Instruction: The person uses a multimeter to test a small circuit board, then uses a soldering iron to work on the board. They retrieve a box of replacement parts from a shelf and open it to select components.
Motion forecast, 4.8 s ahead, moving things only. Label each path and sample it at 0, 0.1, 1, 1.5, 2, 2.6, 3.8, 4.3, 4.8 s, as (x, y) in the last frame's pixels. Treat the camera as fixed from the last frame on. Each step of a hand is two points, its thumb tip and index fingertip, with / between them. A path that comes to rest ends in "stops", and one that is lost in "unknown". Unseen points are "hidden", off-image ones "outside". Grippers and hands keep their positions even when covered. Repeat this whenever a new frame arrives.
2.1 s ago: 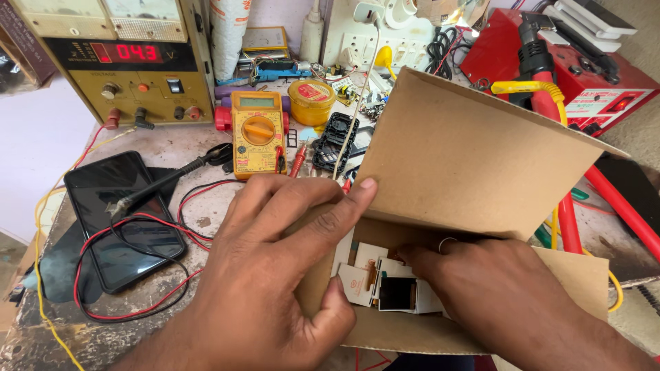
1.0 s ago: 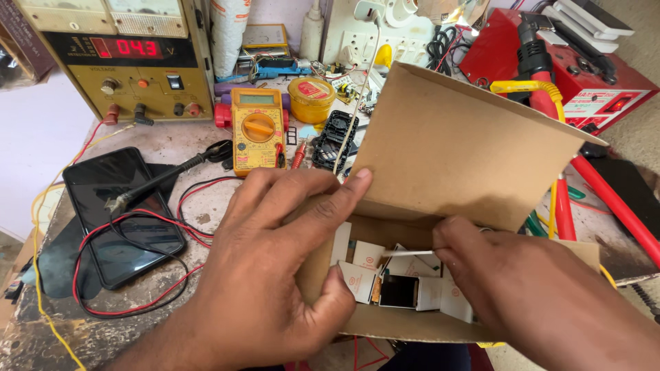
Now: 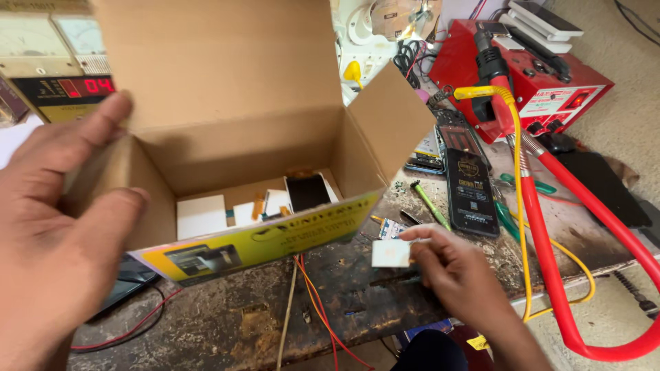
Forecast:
yellow cardboard parts box: (253, 165) (267, 170) (385, 214) (341, 228) (320, 233) (285, 217) (295, 222) (304, 213) (302, 214)
small white-backed LCD with green tab: (391, 254) (368, 300) stops
larger black LCD with orange ribbon: (307, 193) (315, 200) hidden hidden (335, 288) (301, 257) (339, 252) (322, 282) hidden
left hand: (129, 198)/(118, 111) (141, 199)/(138, 112) (118, 141)/(213, 103) (282, 260)/(241, 134) (221, 267)/(226, 170) (203, 285)/(197, 171) (220, 293)/(212, 182) (224, 288)/(211, 179) (220, 287)/(211, 180)
right hand: (419, 248)/(410, 238) (417, 243)/(414, 234) (470, 214)/(441, 184) (411, 221)/(399, 198) (411, 161)/(409, 141) (398, 253)/(402, 240) (336, 246)/(327, 224) (333, 237)/(321, 217) (328, 250)/(303, 209)

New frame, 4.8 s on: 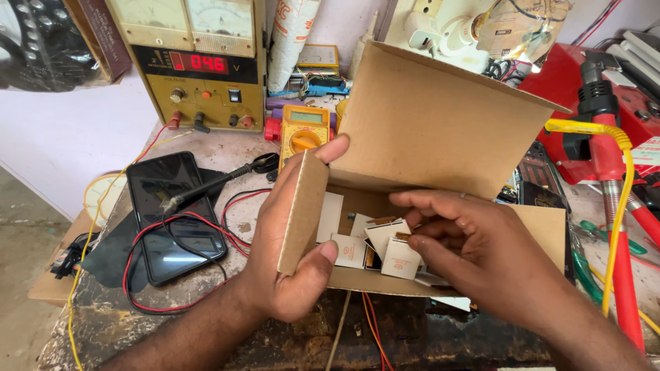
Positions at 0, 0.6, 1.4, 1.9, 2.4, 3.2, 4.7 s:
larger black LCD with orange ribbon: hidden hidden (433, 282) (420, 281) (423, 284) hidden hidden
small white-backed LCD with red stamp: hidden hidden (411, 246) (433, 228) (401, 249) hidden (404, 238)
right hand: (415, 245)/(394, 199) (400, 260)/(390, 221) (444, 249)/(416, 223) (452, 243)/(454, 221) (434, 259)/(419, 235) (392, 267)/(378, 254) (448, 283)/(442, 266)

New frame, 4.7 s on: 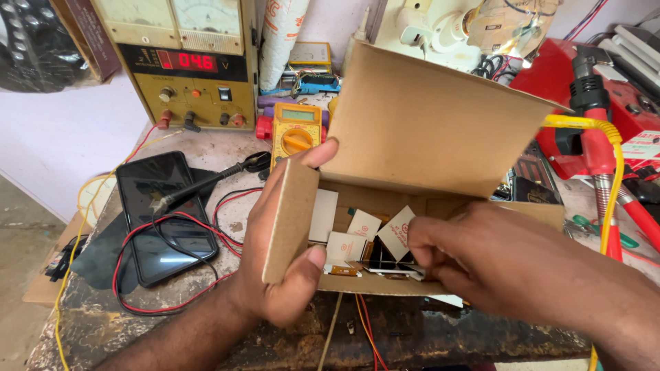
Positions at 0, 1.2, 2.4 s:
yellow cardboard parts box: (407, 204) (393, 191) (393, 187)
small white-backed LCD with red stamp: (399, 232) (413, 223) (418, 231)
left hand: (318, 252)/(316, 151) (305, 234)/(304, 151) (285, 229)/(287, 130)
right hand: (443, 276)/(438, 260) (538, 237)/(526, 222) (496, 229)/(473, 185)

